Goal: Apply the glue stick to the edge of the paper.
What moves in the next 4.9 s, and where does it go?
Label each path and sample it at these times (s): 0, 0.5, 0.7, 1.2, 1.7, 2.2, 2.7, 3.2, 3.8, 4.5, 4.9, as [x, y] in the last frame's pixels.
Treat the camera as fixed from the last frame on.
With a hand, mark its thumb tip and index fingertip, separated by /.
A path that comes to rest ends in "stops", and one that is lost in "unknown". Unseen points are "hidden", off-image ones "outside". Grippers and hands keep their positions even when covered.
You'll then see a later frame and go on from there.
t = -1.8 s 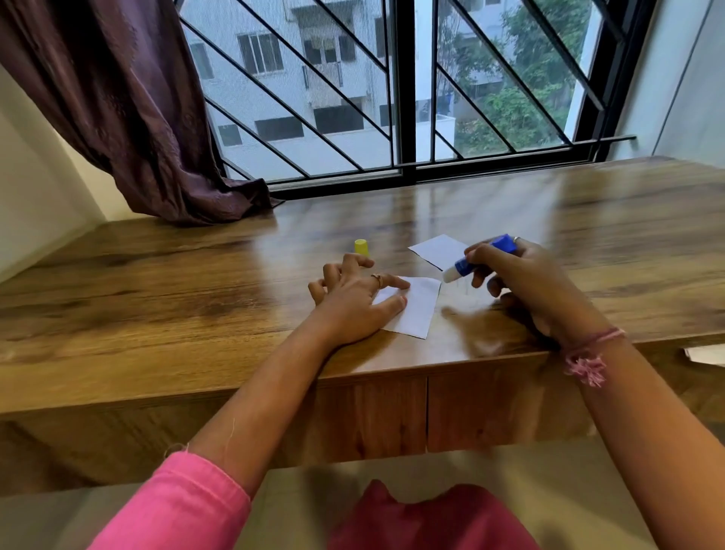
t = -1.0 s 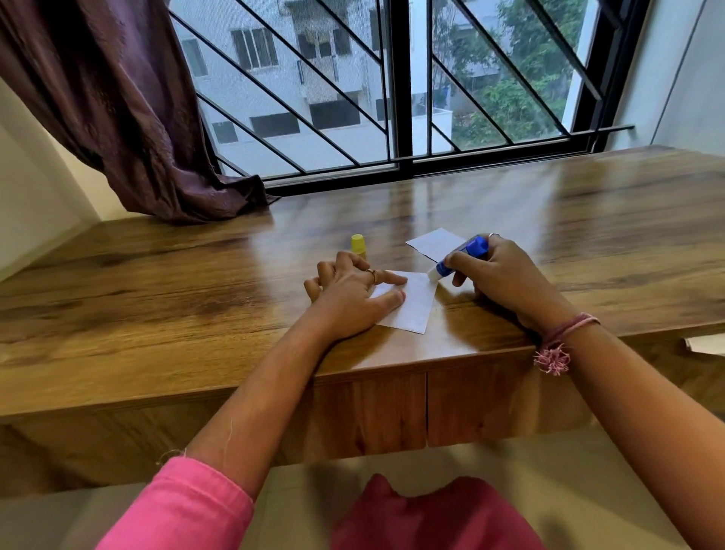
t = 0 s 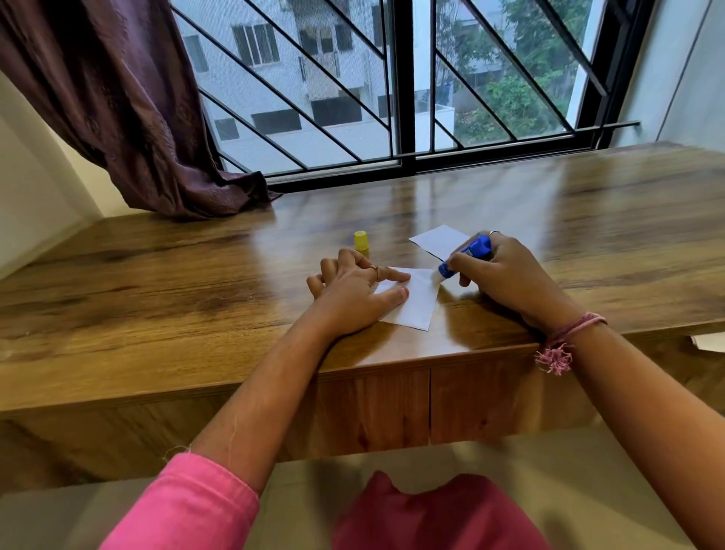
blue glue stick: [462, 256] [460, 260] [460, 259] [458, 264] [458, 267] [456, 271] [457, 275] [456, 277] [450, 288] [457, 272] [449, 288]
right hand: [451, 257]/[456, 260] [446, 262]/[452, 264] [447, 262]/[453, 264] [445, 267]/[451, 269] [445, 269]/[447, 272] [444, 272]/[446, 277] [444, 274]/[446, 279] [444, 279]/[444, 280] [436, 292]/[439, 291] [443, 275]/[445, 277] [437, 291]/[439, 290]

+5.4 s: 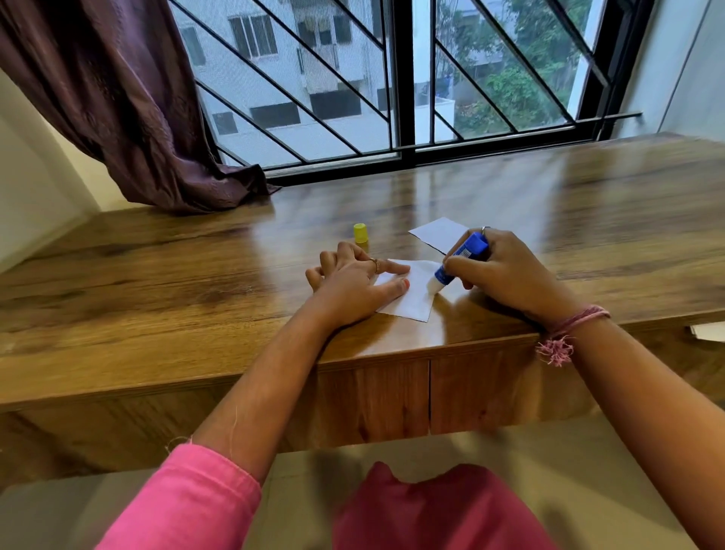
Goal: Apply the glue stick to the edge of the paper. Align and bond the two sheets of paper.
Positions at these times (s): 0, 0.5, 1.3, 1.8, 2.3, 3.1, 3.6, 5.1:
blue glue stick: [458, 261] [448, 283] [458, 230] [463, 232] [435, 230] [350, 225] stops
white paper sheet: [406, 288] [405, 289] [404, 292] [412, 293] [413, 294] [413, 294] [413, 294] [433, 286]
white paper sheet: [441, 234] [441, 234] [441, 234] [441, 234] [441, 234] [441, 234] [441, 234] [472, 235]
left hand: [410, 277]/[409, 265] [410, 277]/[407, 264] [403, 280]/[421, 270] [407, 267]/[432, 264] [330, 250]/[333, 247] [331, 251]/[333, 251] [332, 253]/[333, 252] [386, 288]/[418, 283]
right hand: [444, 263]/[451, 267] [433, 286]/[435, 283] [456, 237]/[465, 224] [453, 236]/[459, 221] [429, 244]/[432, 223] [354, 239]/[351, 222] [397, 204]/[398, 183] [459, 251]/[465, 225]

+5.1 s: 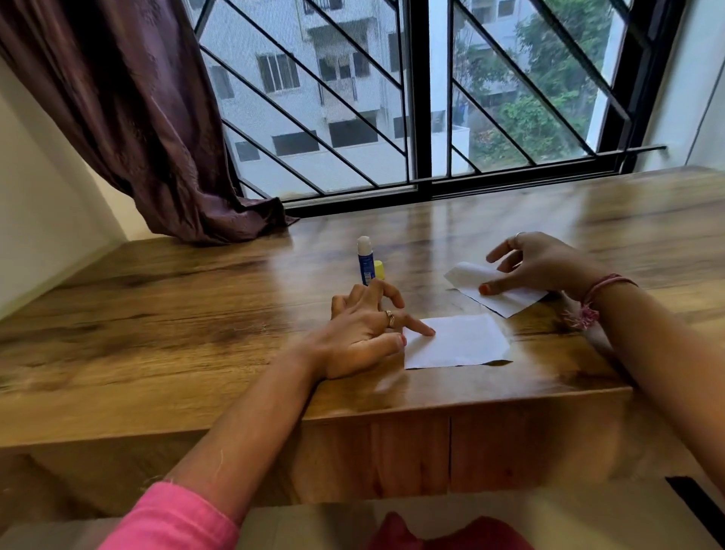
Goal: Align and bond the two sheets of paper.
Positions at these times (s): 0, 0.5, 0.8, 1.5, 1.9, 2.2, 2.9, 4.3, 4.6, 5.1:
white paper sheet: [455, 341] [449, 345] [449, 345] [449, 345] [449, 345] hidden hidden [455, 356] [457, 355] [451, 355]
white paper sheet: [496, 288] [500, 285] [493, 274] [437, 311] [436, 328] stops
left hand: [404, 334]/[437, 328] [378, 307]/[394, 291] [390, 319]/[394, 317] [398, 327]/[397, 320] [399, 328]/[397, 320] [399, 328]/[397, 320] [399, 329]/[397, 320] [415, 355]/[397, 323] [416, 356]/[396, 327] [417, 355]/[394, 330]
right hand: [479, 292]/[485, 263] [501, 280]/[496, 261] [503, 259]/[488, 247] [450, 295]/[425, 288] [443, 311]/[420, 305] [442, 310]/[419, 304] [441, 313]/[418, 307] [439, 314]/[414, 306] [438, 313]/[415, 302] [445, 307]/[421, 290]

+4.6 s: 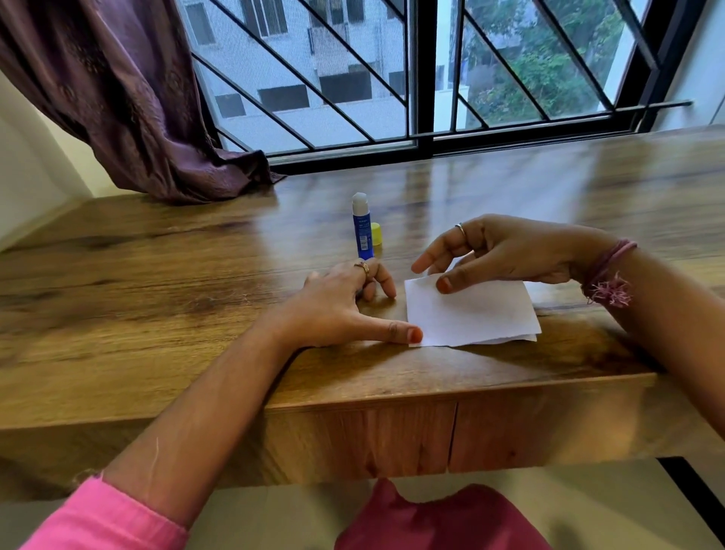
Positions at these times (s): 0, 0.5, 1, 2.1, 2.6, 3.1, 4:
left hand: [420, 333]/[395, 299] [422, 333]/[393, 302] [422, 334]/[393, 304] [421, 332]/[391, 303] [419, 332]/[391, 302] [419, 331]/[391, 302] [566, 426]/[490, 345]
right hand: [446, 283]/[418, 270] [453, 276]/[425, 257] [455, 272]/[435, 253] [477, 287]/[462, 273] stops

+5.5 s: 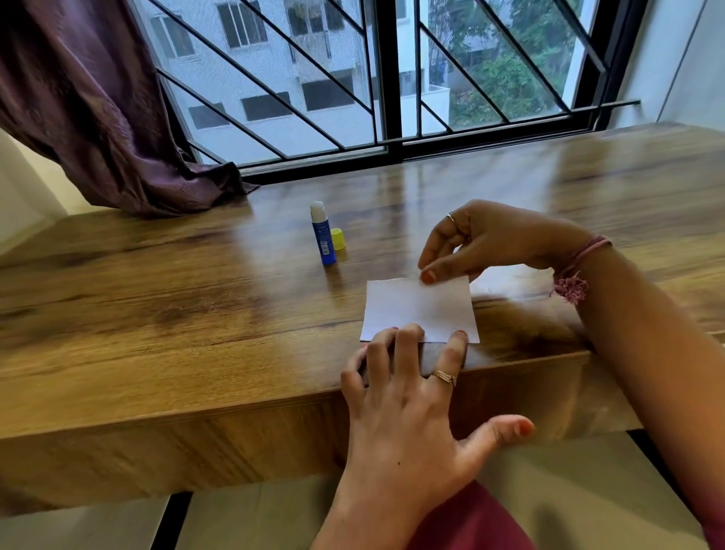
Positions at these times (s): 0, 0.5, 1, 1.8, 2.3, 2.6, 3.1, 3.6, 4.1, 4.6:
left hand: [521, 412]/[455, 344] [521, 418]/[457, 343] [518, 417]/[456, 342] [478, 393]/[430, 326] [407, 367]/[395, 323] [401, 376]/[397, 328] [396, 378]/[394, 326] [395, 370]/[391, 318] [420, 410]/[414, 331] [424, 418]/[418, 329]
right hand: [425, 278]/[422, 270] [489, 300]/[458, 291] [497, 293]/[451, 297] [490, 293]/[448, 305] [479, 300]/[438, 320] [443, 327]/[393, 334] [446, 324]/[403, 341] [490, 314]/[441, 331] [469, 321]/[422, 342] [460, 331]/[407, 340]

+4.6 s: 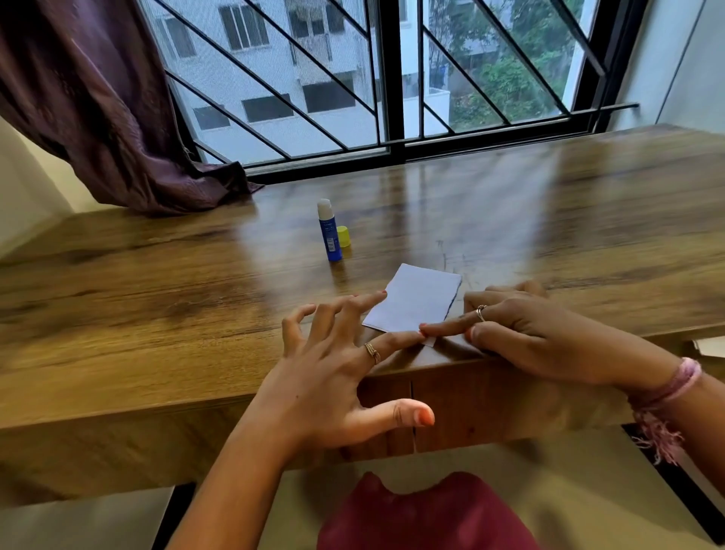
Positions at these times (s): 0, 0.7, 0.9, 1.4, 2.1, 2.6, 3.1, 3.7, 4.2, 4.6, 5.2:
left hand: [430, 405]/[423, 322] [425, 393]/[421, 321] [410, 353]/[399, 313] [394, 321]/[372, 273] [478, 394]/[442, 331] [478, 387]/[441, 333] [437, 332]/[390, 311] [467, 387]/[433, 334] [468, 388]/[430, 337] [469, 386]/[432, 341] [467, 391]/[433, 340]
right hand: [464, 323]/[413, 331] [480, 264]/[442, 274] [479, 270]/[444, 276] [483, 305]/[444, 322] [479, 320]/[430, 322] [492, 280]/[453, 289] [478, 331]/[450, 365] [472, 320]/[420, 320] [466, 318]/[472, 354] [508, 268]/[471, 297] [450, 313]/[417, 321]

